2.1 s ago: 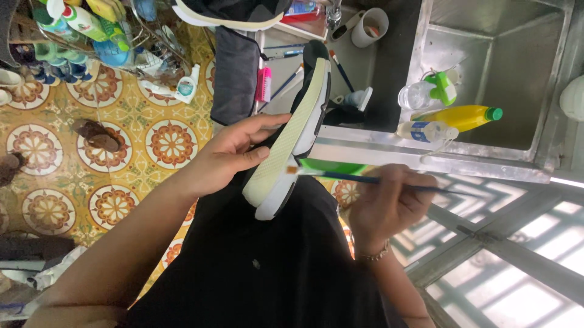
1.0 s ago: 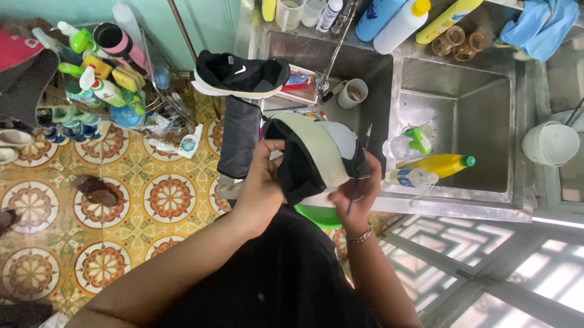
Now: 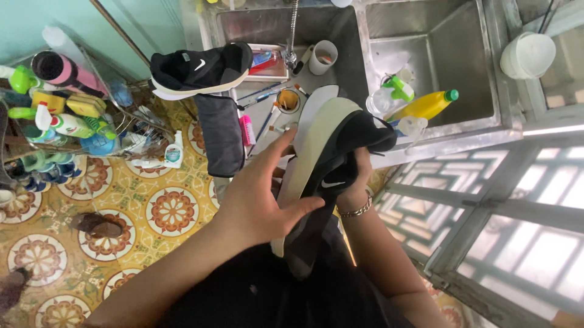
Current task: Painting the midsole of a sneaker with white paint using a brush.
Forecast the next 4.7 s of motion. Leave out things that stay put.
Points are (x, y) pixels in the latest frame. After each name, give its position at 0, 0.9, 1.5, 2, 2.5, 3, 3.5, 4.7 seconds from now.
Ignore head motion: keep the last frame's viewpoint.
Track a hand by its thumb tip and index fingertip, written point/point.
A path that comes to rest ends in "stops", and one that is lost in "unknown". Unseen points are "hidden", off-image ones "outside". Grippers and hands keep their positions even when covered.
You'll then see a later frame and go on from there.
black sneaker with cream and white sole: (324, 169) (332, 194) (352, 191) (409, 184) (428, 179) (405, 170) (395, 167) (435, 149)
left hand: (317, 202)/(289, 127) (302, 201)/(316, 133) (362, 168)/(384, 128) (433, 154)/(443, 131) (469, 150)/(478, 132) (441, 132)/(447, 118) (429, 121)/(438, 96) (412, 121)/(412, 100)
right hand: (363, 141)/(344, 122) (366, 184)/(352, 155) (383, 177)/(372, 151) (425, 174)/(412, 149) (436, 163)/(420, 147) (398, 161)/(397, 150) (408, 154)/(401, 136) (479, 118)/(492, 113)

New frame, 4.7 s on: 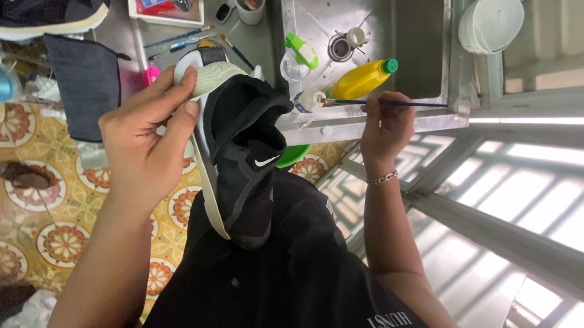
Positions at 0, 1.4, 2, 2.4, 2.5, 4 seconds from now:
black sneaker with cream and white sole: (235, 146) (237, 147) (249, 141) (251, 142) (253, 142) (259, 149)
blue-handled paintbrush: (383, 103) (382, 92) (407, 101) (406, 107) (417, 106) (393, 77)
left hand: (191, 104)/(187, 72) (194, 101)/(189, 70) (210, 90)/(209, 58) (218, 90)/(223, 60) (221, 90)/(228, 62) (250, 89)/(262, 67)
right hand: (373, 100)/(388, 95) (369, 90)/(380, 85) (400, 95)/(414, 92) (409, 101)/(423, 100) (432, 101)/(443, 102) (381, 58)/(421, 49)

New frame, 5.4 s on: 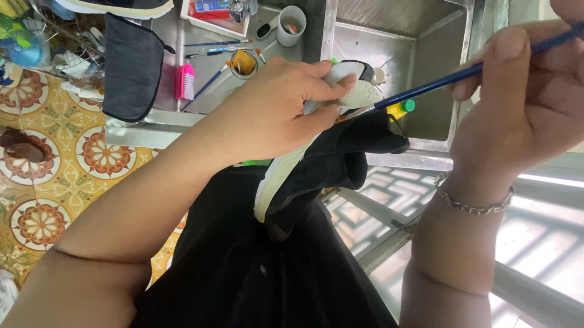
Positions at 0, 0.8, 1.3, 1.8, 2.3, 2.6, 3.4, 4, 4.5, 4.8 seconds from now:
black sneaker with cream and white sole: (315, 150) (315, 152) (316, 149) (329, 155) (322, 161) (317, 161) stops
blue-handled paintbrush: (470, 71) (467, 66) (498, 79) (512, 116) (477, 121) (460, 108) (466, 108) (465, 122) (482, 128) (474, 126)
left hand: (335, 113)/(355, 83) (333, 105)/(351, 84) (330, 115)/(349, 81) (337, 141)/(361, 90) (336, 129)/(362, 104) (330, 124)/(354, 106) (328, 123)/(355, 98) (329, 123)/(354, 95) stops
right hand: (517, 51)/(540, 21) (508, 37)/(493, 41) (573, 62)/(538, 83) outside/(566, 107) (563, 103)/(537, 94) (506, 91)/(485, 93) (486, 93)/(528, 57) (491, 96)/(528, 84) (498, 106)/(537, 97) (479, 111)/(516, 106)

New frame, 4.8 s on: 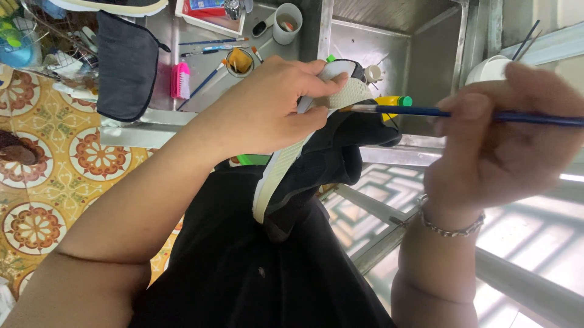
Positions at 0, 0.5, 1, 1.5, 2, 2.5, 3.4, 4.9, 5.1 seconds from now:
black sneaker with cream and white sole: (310, 152) (310, 150) (309, 149) (307, 149) (305, 148) (303, 144) (292, 142) (303, 141) (303, 143)
blue-handled paintbrush: (470, 114) (472, 128) (451, 128) (441, 120) (441, 113) (493, 123) (381, 123) (424, 144) (422, 144)
left hand: (321, 112)/(346, 82) (321, 111)/(346, 79) (324, 108)/(349, 86) (319, 103)/(343, 81) (315, 102)/(338, 78) (304, 101)/(326, 68) (264, 117)/(290, 66) (270, 115)/(292, 78) (282, 117)/(297, 80)
right hand: (476, 99)/(512, 92) (492, 102)/(523, 96) (433, 104)/(465, 93) (405, 104)/(431, 93) (398, 98)/(423, 85) (542, 119)/(527, 117) (368, 116)/(375, 111) (421, 135)/(431, 134) (419, 136)/(429, 135)

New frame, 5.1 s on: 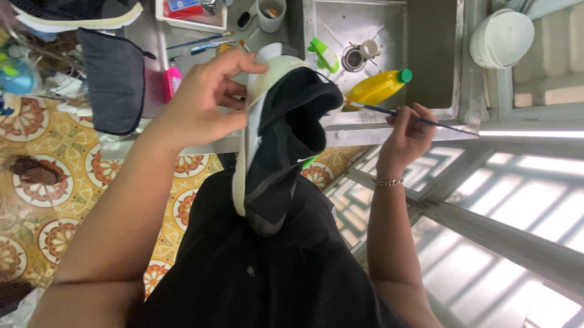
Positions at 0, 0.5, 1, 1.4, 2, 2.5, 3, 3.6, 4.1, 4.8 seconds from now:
blue-handled paintbrush: (412, 118) (465, 145) (321, 164) (308, 205) (295, 217) (269, 228) (280, 220) (314, 196) (304, 205) (297, 229)
left hand: (251, 115)/(259, 74) (258, 112)/(281, 73) (263, 109)/(286, 72) (256, 105)/(282, 69) (254, 105)/(280, 67) (253, 106)/(279, 68) (255, 106)/(277, 67) (260, 108)/(284, 68) (264, 114)/(286, 69) (271, 113)/(283, 70)
right hand: (409, 110)/(419, 108) (501, 150)/(490, 155) (317, 158)/(328, 163) (282, 175)/(290, 184) (273, 183)/(277, 190) (254, 204)/(257, 212) (257, 200)/(260, 201) (288, 165)/(294, 175) (290, 165)/(292, 173) (272, 189)/(275, 192)

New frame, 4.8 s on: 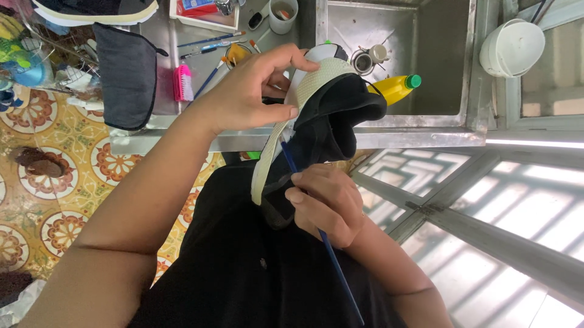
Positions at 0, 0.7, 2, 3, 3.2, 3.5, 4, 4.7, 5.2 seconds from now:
black sneaker with cream and white sole: (308, 136) (306, 136) (310, 131) (314, 123) (313, 123) (311, 122) (309, 120) (284, 122) (280, 123)
blue-handled paintbrush: (319, 228) (330, 214) (381, 138) (353, 157) (353, 159) (352, 155) (401, 122) (422, 121) (428, 113)
left hand: (294, 113)/(310, 72) (287, 108)/(311, 73) (288, 106)/(297, 31) (280, 116)/(293, 82) (307, 153)/(289, 79) (297, 152)/(285, 65) (290, 147)/(285, 65) (268, 140)/(262, 70) (266, 145)/(255, 75)
right hand: (295, 187)/(300, 190) (309, 176)/(315, 181) (365, 114)/(376, 96) (338, 146)/(346, 146) (335, 141)/(343, 149) (334, 139)/(342, 146) (418, 150)/(397, 131) (418, 117)/(427, 119) (415, 106)/(425, 106)

